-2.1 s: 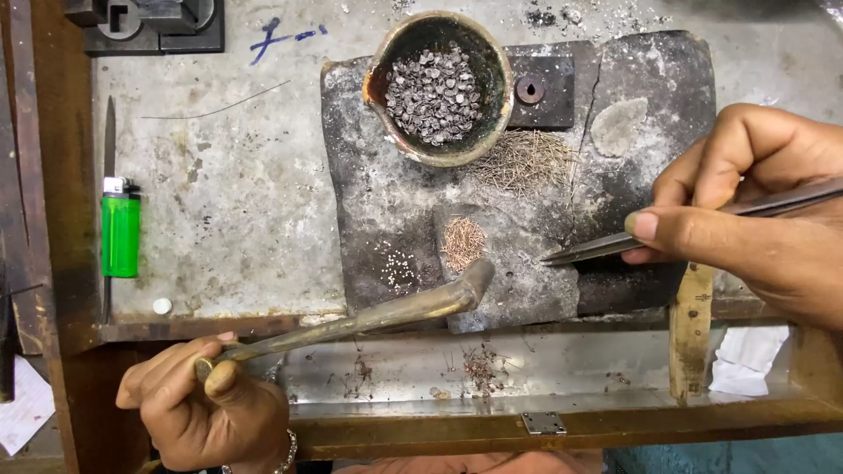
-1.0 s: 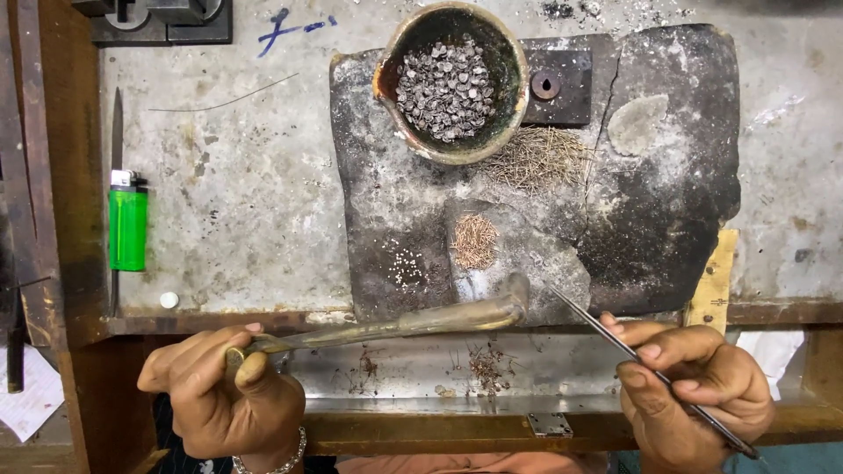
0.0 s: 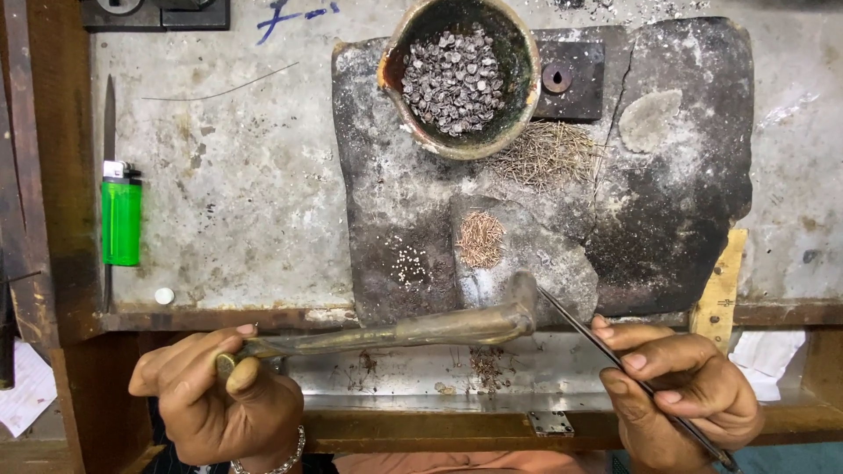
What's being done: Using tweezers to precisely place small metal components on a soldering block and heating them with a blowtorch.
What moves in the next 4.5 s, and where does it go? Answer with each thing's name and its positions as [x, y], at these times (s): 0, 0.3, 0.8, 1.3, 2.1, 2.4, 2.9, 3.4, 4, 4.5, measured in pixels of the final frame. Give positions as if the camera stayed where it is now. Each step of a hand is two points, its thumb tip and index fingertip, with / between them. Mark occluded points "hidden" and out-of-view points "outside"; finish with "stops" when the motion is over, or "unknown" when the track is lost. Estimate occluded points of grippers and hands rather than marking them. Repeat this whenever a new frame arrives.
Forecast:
brass blowtorch: [387, 336] [388, 337] [390, 335] [392, 335] [391, 336] [381, 334] [368, 329] stops
long metal tweezers: [636, 378] [634, 378] [635, 380] [637, 382] [635, 383] [633, 381] [631, 376] [671, 367] [679, 391] [713, 377]
left hand: [244, 365]/[234, 350] [244, 361]/[235, 347] [244, 360]/[240, 348] [246, 363]/[239, 348] [245, 361]/[237, 350] [238, 363]/[228, 352] [221, 365]/[216, 351] [223, 367]/[216, 354] [219, 364]/[214, 349] [218, 368]/[210, 351]
right hand: [613, 387]/[656, 404] [612, 381]/[654, 403] [619, 401]/[657, 404] [624, 402]/[657, 406] [649, 411]/[660, 409] [656, 411]/[661, 407] [614, 397]/[659, 405] [651, 370]/[699, 384] [651, 394]/[705, 411] [676, 368]/[738, 376]

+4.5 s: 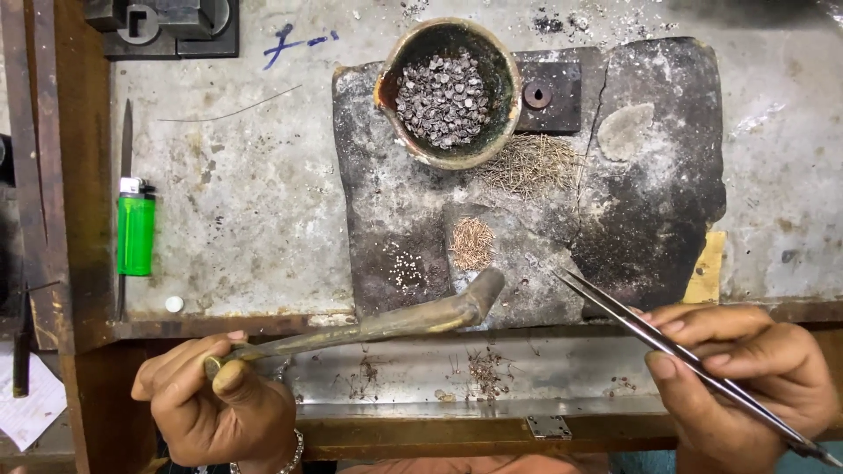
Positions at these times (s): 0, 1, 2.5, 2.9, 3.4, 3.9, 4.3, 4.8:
brass blowtorch: [364, 329] [381, 320] [361, 318] [362, 322] [361, 320] [372, 318] [378, 302] [386, 315]
long metal tweezers: [692, 366] [665, 358] [635, 354] [608, 357] [609, 356] [603, 361] [611, 376] [633, 366]
left hand: [226, 364]/[218, 351] [250, 349]/[240, 341] [227, 357]/[219, 343] [227, 360]/[216, 350] [225, 356]/[219, 352] [240, 354]/[231, 347] [251, 342]/[242, 334] [254, 353]/[246, 345]
right hand: [658, 360]/[714, 364] [642, 348]/[686, 359] [596, 348]/[654, 354] [571, 342]/[625, 375] [572, 338]/[622, 381] [567, 342]/[616, 386] [594, 398]/[637, 420] [617, 371]/[658, 391]

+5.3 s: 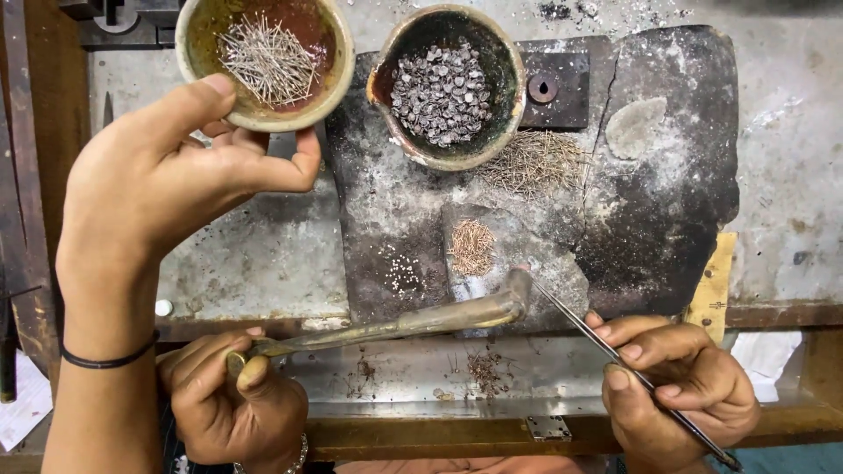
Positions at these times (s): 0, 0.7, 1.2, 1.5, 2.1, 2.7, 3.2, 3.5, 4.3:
brass blowtorch: [387, 328] [386, 332] [382, 337] [384, 334] [389, 333] [389, 332] [370, 330] [359, 328] [363, 331]
long metal tweezers: [637, 377] [635, 378] [633, 380] [633, 379] [632, 376] [630, 376] [625, 371] [625, 371] [687, 349]
left hand: [234, 375]/[225, 361] [227, 375]/[219, 359] [242, 369]/[233, 357] [245, 365]/[236, 352] [248, 363]/[239, 351] [247, 364]/[239, 353] [229, 369]/[221, 356] [219, 367]/[210, 350] [217, 371]/[210, 353]
right hand: [620, 376]/[660, 400] [614, 370]/[656, 399] [609, 370]/[647, 401] [609, 370]/[649, 398] [609, 371]/[649, 398] [608, 371]/[649, 399] [608, 374]/[647, 399] [607, 372]/[646, 397] [667, 337]/[725, 358]

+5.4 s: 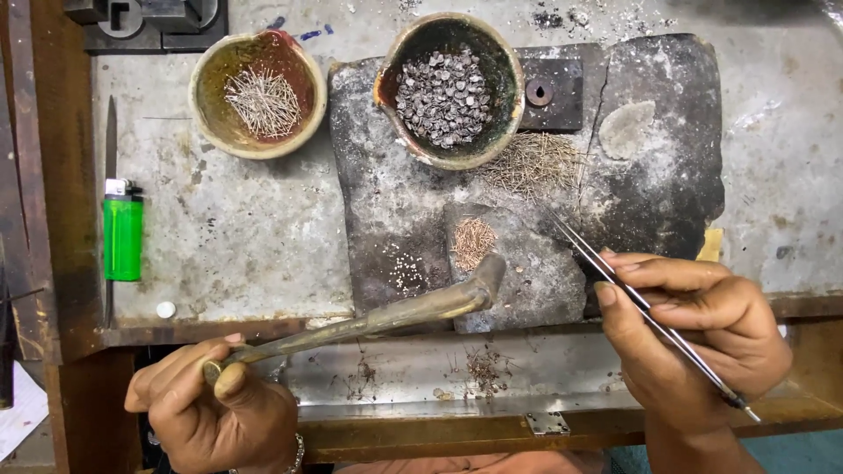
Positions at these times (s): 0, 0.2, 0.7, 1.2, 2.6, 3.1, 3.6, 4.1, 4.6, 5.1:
brass blowtorch: [364, 325] [363, 325] [367, 318] [380, 320] [390, 337] stops
long metal tweezers: [655, 319] [657, 318] [676, 330] [663, 364] [622, 349] stops
left hand: [227, 366]/[219, 354] [231, 369]/[220, 354] [235, 362]/[224, 356] [249, 358]/[239, 353] [255, 368]/[241, 355] stops
right hand: [604, 296]/[658, 318] [608, 296]/[664, 320] [629, 319]/[686, 338] [646, 356]/[702, 384] [609, 357]/[656, 373] stops

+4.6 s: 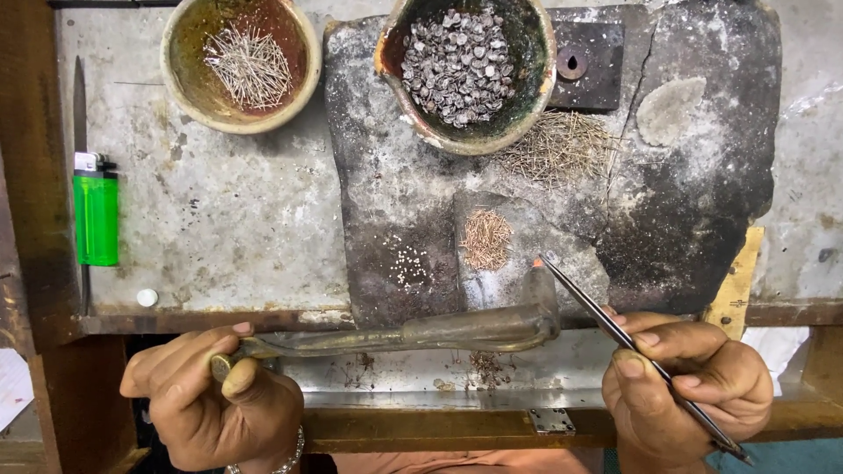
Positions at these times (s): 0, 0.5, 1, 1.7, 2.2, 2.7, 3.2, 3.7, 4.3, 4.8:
brass blowtorch: [395, 338] [395, 338] [367, 335] [361, 324] [358, 322] [361, 324] [362, 323] [363, 323] [359, 319] [356, 320]
long metal tweezers: [645, 358] [644, 358] [646, 359] [577, 436] [748, 339] [724, 296] [726, 296] [725, 297] [743, 337] [697, 352]
left hand: [239, 372]/[227, 352] [238, 371]/[226, 349] [214, 373]/[205, 351] [207, 376]/[197, 352] [204, 382]/[201, 361] [208, 377]/[202, 355] [213, 374]/[202, 352] [212, 378]/[199, 354] [205, 376]/[198, 353] [198, 377]/[192, 359]
right hand: [635, 368]/[685, 388] [635, 366]/[683, 387] [636, 365]/[684, 386] [552, 428]/[588, 449] [707, 305]/[737, 328] [665, 272]/[750, 291] [669, 268]/[755, 293] [666, 269]/[747, 291] [691, 305]/[780, 342] [633, 325]/[717, 357]

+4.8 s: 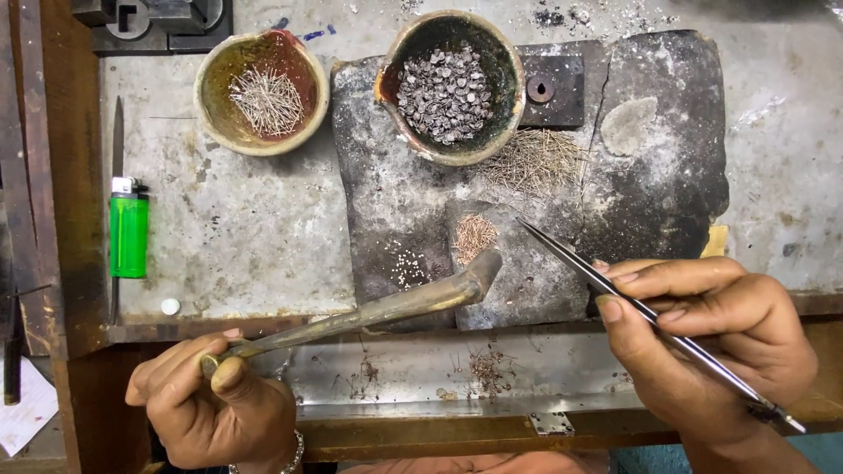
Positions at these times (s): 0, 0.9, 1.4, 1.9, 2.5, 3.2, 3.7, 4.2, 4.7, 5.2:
brass blowtorch: [361, 316] [357, 319] [356, 319] [357, 318] [357, 319] [371, 308] [397, 327] [406, 329] [407, 338] [408, 339]
long metal tweezers: [660, 325] [671, 331] [648, 329] [650, 340] [662, 336] [671, 366] [657, 358] [662, 351] [653, 349] [651, 349]
left hand: [223, 363]/[215, 353] [217, 363]/[208, 352] [218, 366]/[209, 352] [218, 368]/[209, 353] [220, 365]/[209, 352] [247, 350]/[235, 345] [265, 351]/[256, 344] [275, 352]/[262, 339] [272, 359]/[260, 345] [272, 358]/[260, 346]
right hand: [606, 307]/[676, 327] [623, 313]/[702, 326] [598, 319]/[662, 325] [598, 319]/[662, 333] [608, 311]/[669, 332] [655, 368]/[719, 383] [642, 351]/[693, 374] [649, 347]/[694, 364] [643, 349]/[689, 362] [642, 350]/[685, 361]

